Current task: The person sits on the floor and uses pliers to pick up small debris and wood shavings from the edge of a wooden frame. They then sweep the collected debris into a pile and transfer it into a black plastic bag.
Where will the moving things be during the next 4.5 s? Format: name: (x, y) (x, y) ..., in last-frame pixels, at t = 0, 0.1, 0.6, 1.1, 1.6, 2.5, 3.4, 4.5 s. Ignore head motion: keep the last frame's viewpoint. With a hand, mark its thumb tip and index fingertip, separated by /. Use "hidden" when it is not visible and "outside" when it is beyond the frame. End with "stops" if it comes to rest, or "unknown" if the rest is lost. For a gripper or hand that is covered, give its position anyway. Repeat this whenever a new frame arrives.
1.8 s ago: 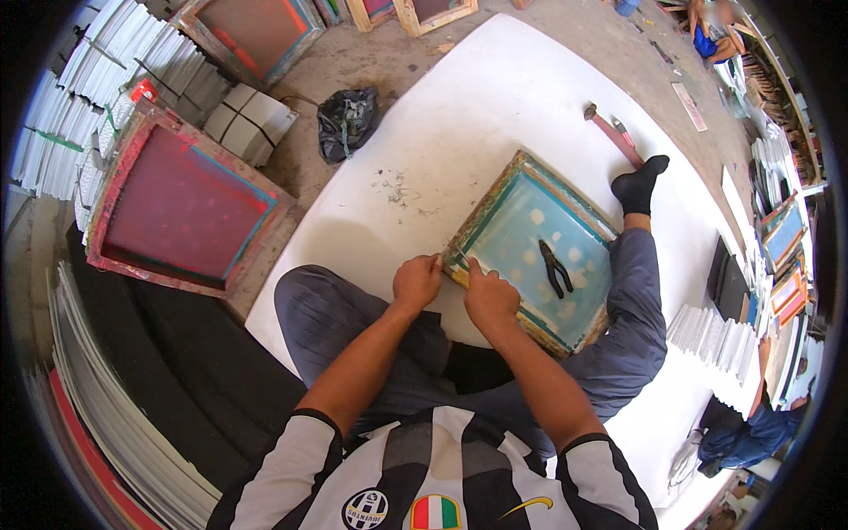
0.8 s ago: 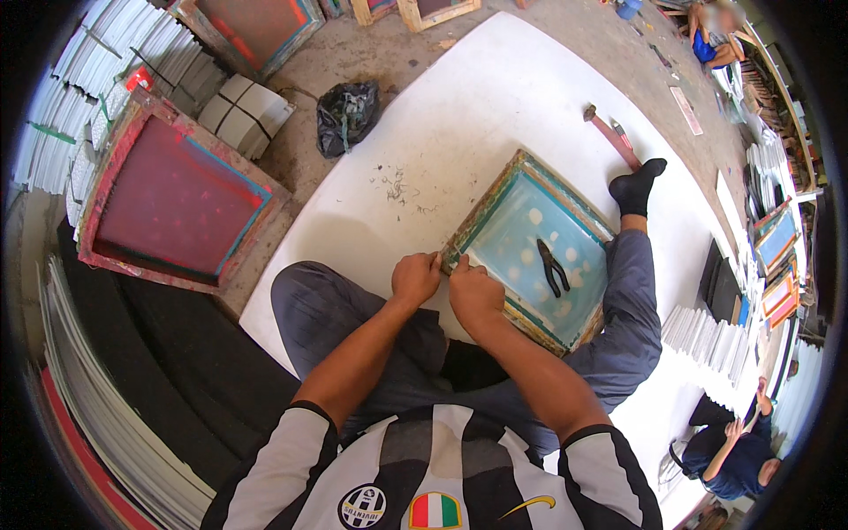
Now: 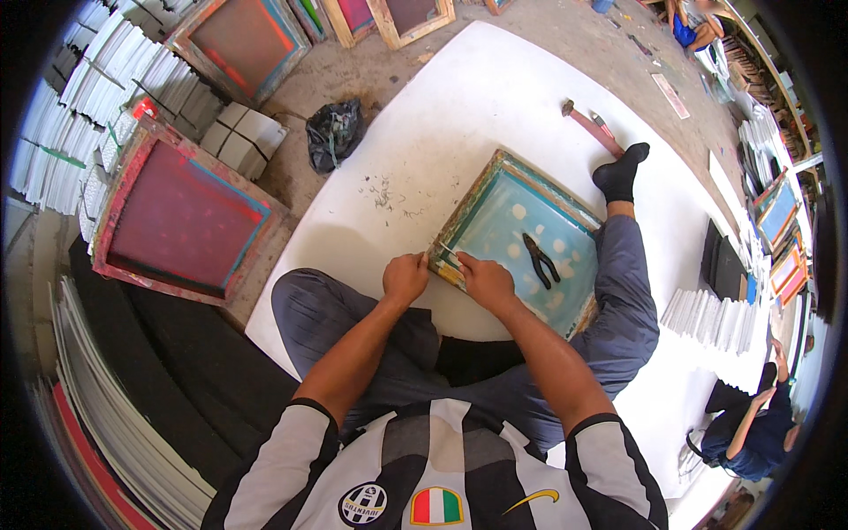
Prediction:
black pliers: (539, 260) (539, 260) (539, 260) (539, 260) (539, 260) (516, 253) (422, 277) (437, 287)
red-handled screwdriver: (458, 260) (456, 259) (465, 257) (480, 256) (505, 257) (511, 273) (556, 249) (556, 249)
left hand: (427, 257)/(425, 257) (425, 258)/(424, 257) (425, 256)/(424, 255) (432, 248)/(428, 245) (433, 237)/(426, 237) (425, 261)/(422, 251) (413, 239)/(421, 258) (436, 254)/(435, 277)
right hand: (464, 270)/(461, 256) (463, 273)/(462, 261) (471, 267)/(464, 251) (481, 268)/(475, 250) (494, 262)/(502, 253) (509, 251)/(516, 248) (429, 258)/(424, 262) (435, 279)/(436, 282)

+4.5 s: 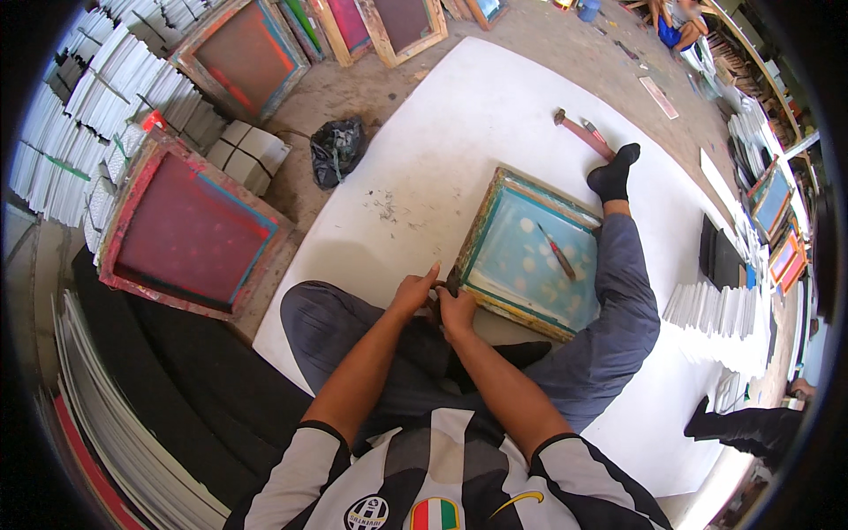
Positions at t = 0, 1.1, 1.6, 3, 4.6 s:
black pliers: (440, 297) (410, 285) (499, 270) (449, 299) (446, 306)
left hand: (438, 264)/(437, 287) (405, 252)/(413, 263) (464, 264)/(460, 258) (398, 235)/(395, 234) (427, 258)/(418, 262)
right hand: (438, 289)/(439, 293) (401, 287)/(401, 303) (497, 262)/(481, 271) (449, 282)/(436, 293) (440, 291)/(437, 303)

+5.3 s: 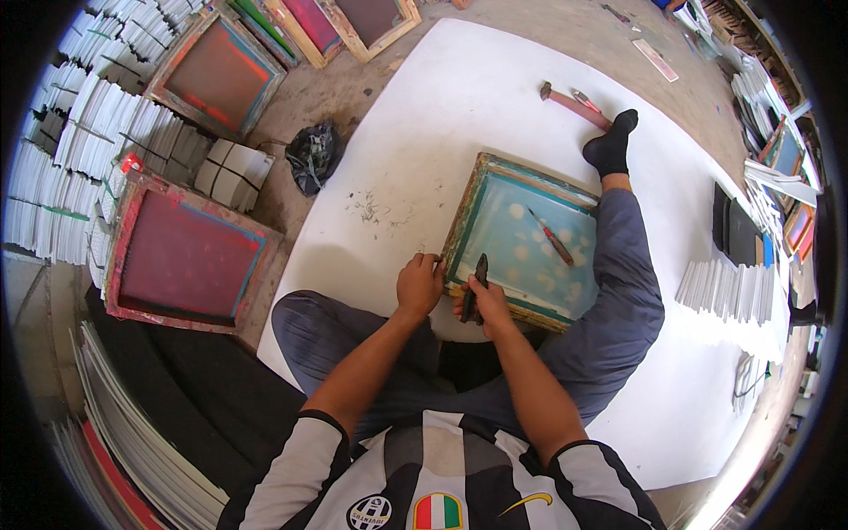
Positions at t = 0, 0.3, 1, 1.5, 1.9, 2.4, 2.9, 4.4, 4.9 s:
black pliers: (476, 282) (473, 283) (471, 281) (472, 282) (468, 282) (459, 292) (440, 292) (427, 284) (443, 284)
left hand: (443, 265)/(436, 261) (441, 263)/(435, 262) (434, 256)/(430, 260) (438, 260)/(431, 261) (445, 258)/(436, 255) (404, 241)/(400, 253) (423, 258)/(421, 261) (405, 244)/(408, 247) (434, 259)/(431, 255)
right hand: (470, 275)/(463, 287) (469, 273)/(463, 287) (467, 273)/(461, 286) (467, 273)/(462, 286) (463, 276)/(458, 286) (455, 279)/(446, 292) (442, 270)/(423, 285) (420, 276)/(419, 291) (448, 263)/(433, 279)

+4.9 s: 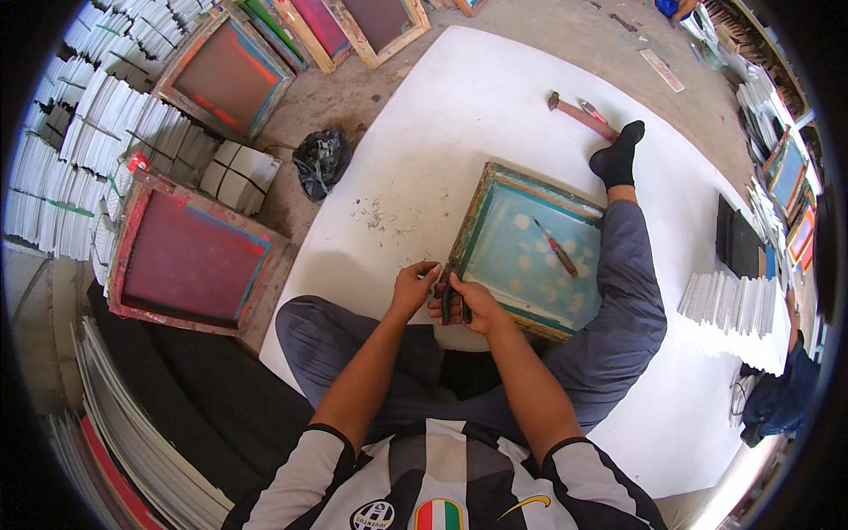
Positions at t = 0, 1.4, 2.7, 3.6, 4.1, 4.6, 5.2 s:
black pliers: (448, 291) (450, 287) (472, 277) (465, 275) (466, 281) (464, 278) (451, 276)
left hand: (440, 267)/(437, 262) (428, 255)/(420, 250) (440, 262)/(445, 269) (431, 252)/(432, 260) (422, 251)/(417, 262) (440, 265)/(439, 272) (426, 253)/(434, 261)
right hand: (453, 271)/(439, 287) (455, 266)/(439, 281) (459, 273)/(469, 286) (461, 286)/(473, 280) (465, 258)/(452, 280) (466, 258)/(450, 277) (449, 285)/(462, 282)

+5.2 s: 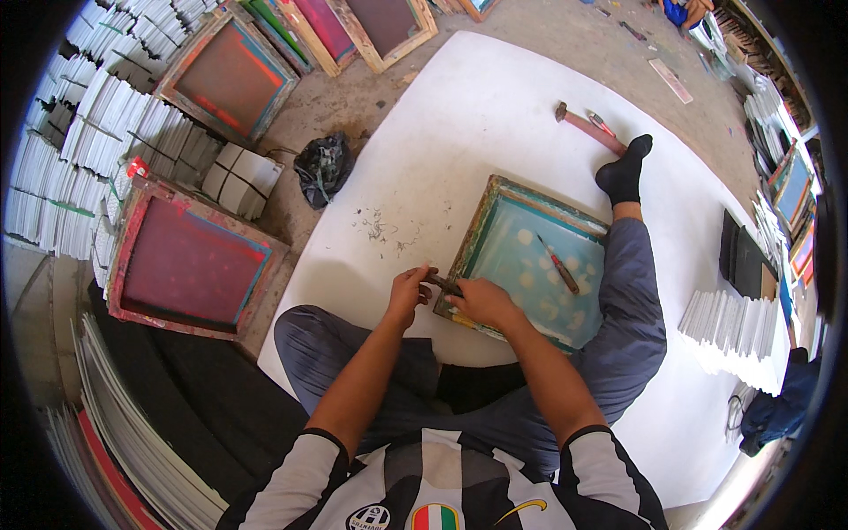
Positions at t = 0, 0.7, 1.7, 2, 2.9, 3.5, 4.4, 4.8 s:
black pliers: (452, 289) (473, 288) (471, 275) (457, 279) (467, 284) (474, 278) stops
left hand: (427, 265)/(435, 273) (403, 251)/(403, 259) (433, 261)/(442, 271) (431, 258)/(441, 270) (406, 247)/(407, 259) (441, 270)/(443, 275) (414, 247)/(410, 248) (450, 271)/(446, 270)
right hand: (450, 299)/(463, 295) (473, 266)/(458, 286) (464, 279)/(477, 287) (455, 289)/(470, 284) (467, 262)/(455, 281) (465, 286)/(469, 282) (472, 260)/(464, 276) (465, 268)/(466, 280)

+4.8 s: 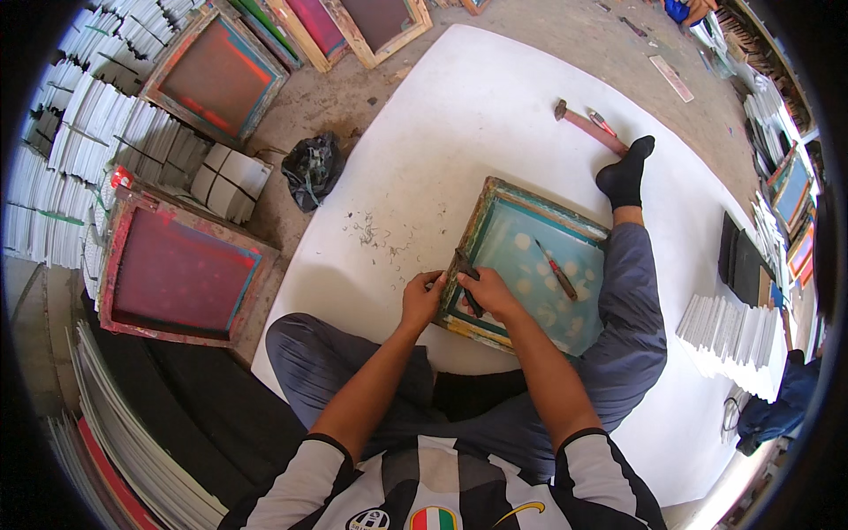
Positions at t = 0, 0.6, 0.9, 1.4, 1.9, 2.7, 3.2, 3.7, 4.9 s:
black pliers: (469, 280) (453, 280) (470, 279) (473, 280) (475, 279) (448, 287) (488, 274) (487, 284) (484, 282)
left hand: (444, 276)/(440, 274) (429, 259)/(438, 265) (425, 258)/(425, 263) (447, 305)/(439, 288) (448, 304)/(441, 288) (428, 274)/(432, 278) (455, 251)/(449, 243) (460, 243)/(453, 245) (447, 240)/(445, 249)
right hand: (459, 273)/(461, 285) (450, 292)/(464, 286) (461, 276)/(466, 283) (476, 261)/(465, 279) (473, 260)/(463, 278) (436, 294)/(450, 299) (480, 271)/(478, 281) (479, 287)/(484, 290) (476, 286)/(481, 288)

